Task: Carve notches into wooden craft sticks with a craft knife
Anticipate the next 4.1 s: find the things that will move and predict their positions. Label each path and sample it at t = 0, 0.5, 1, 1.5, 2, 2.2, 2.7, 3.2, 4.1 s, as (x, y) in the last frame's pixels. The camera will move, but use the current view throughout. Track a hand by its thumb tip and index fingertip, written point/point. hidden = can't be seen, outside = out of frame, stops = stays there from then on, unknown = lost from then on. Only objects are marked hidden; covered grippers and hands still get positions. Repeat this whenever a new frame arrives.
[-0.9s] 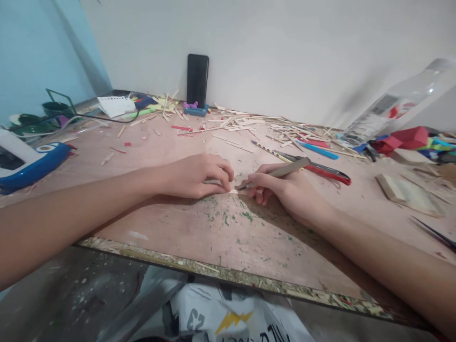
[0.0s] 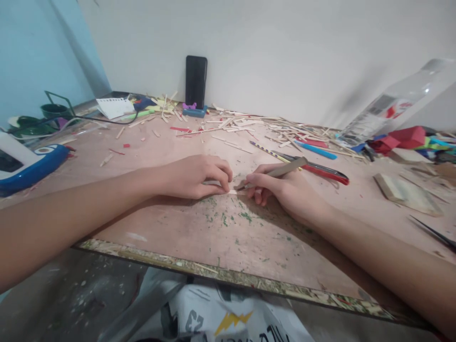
left hand: (223, 190)/(227, 198) (224, 190)/(225, 198) (224, 199)/(222, 201) (224, 197)/(220, 202) (222, 195)/(219, 202) (222, 195)/(218, 202) (222, 196)/(217, 202) (222, 195)/(219, 203) (228, 195)/(232, 197)

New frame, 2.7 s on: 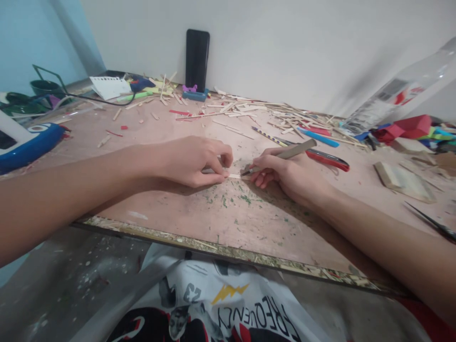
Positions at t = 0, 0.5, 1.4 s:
left hand: (223, 178)/(218, 186) (223, 178)/(220, 186) (229, 178)/(233, 180)

